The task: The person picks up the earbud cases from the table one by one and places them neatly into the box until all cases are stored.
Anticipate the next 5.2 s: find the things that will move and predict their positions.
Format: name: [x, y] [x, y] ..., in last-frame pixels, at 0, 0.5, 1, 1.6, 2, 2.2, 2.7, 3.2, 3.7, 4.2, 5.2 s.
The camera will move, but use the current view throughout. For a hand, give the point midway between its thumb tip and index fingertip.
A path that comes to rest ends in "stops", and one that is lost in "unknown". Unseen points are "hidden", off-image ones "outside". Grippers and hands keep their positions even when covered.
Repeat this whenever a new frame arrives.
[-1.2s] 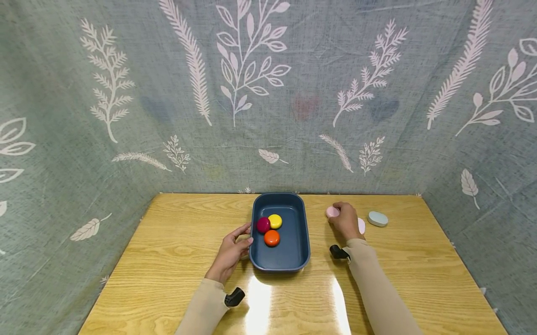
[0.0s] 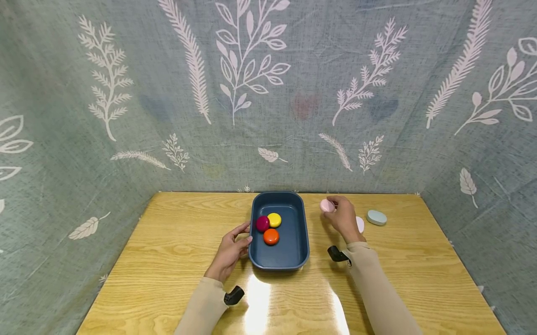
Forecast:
round pink earbud case: [326, 206] [321, 205] [313, 206] [300, 208] [295, 209] [291, 210] [285, 216] [282, 220] [280, 224] [281, 225] [287, 229]
right hand: [321, 206] [315, 206] [307, 207] [293, 208] [286, 210] [284, 212] [277, 217] [272, 223] [271, 225] [272, 226] [283, 218]

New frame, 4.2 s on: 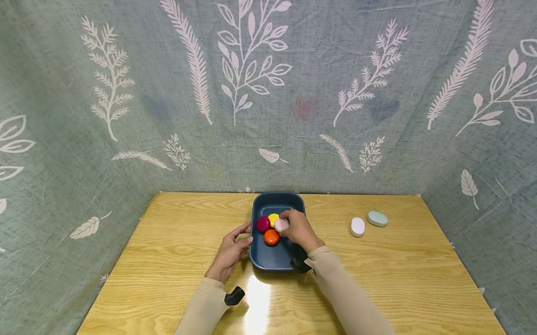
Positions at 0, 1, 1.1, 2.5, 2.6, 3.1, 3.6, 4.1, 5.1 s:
right hand: [273, 227] [284, 218] [289, 216] [335, 220] [337, 221] [345, 227] [354, 227] stops

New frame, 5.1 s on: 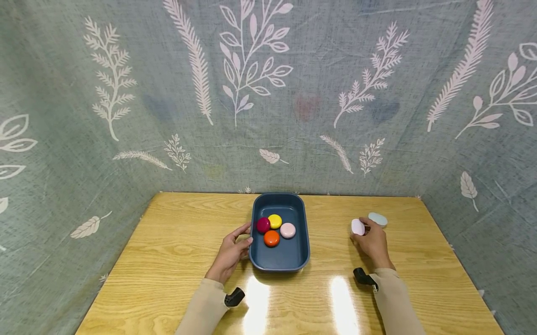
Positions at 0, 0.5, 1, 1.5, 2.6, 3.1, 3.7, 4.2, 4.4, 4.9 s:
white oval earbud case: [357, 227] [352, 221] [335, 218] [320, 216] [292, 223] [284, 230] [274, 242] [269, 252] stops
right hand: [351, 228] [346, 223] [328, 219] [313, 218] [284, 225] [276, 232] [264, 247] [261, 252] [262, 251] [277, 237]

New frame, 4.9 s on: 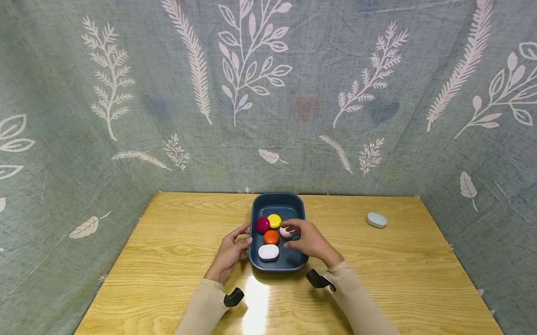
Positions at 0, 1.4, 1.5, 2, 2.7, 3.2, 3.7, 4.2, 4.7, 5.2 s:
pale blue oval earbud case: [377, 220] [377, 220] [377, 220] [377, 220] [377, 219] [375, 220] [371, 217] [357, 213] [341, 212] [321, 216]
right hand: [276, 237] [350, 216] [355, 216] [373, 218] [375, 221] [373, 223] [367, 220] [354, 215] [337, 214] [318, 218]

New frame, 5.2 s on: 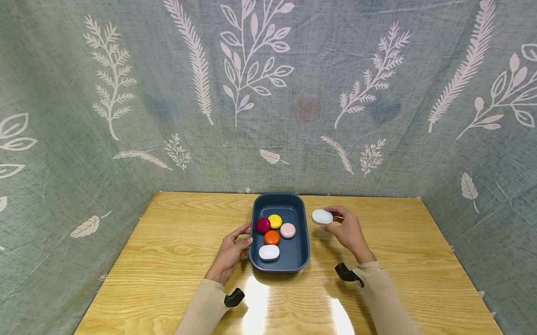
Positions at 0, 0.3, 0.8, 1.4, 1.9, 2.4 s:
pale blue oval earbud case: [322, 217] [312, 219] [299, 225] [288, 233] [282, 237] [282, 239]
right hand: [319, 219] [308, 221] [294, 227] [283, 236] [277, 239] [277, 241]

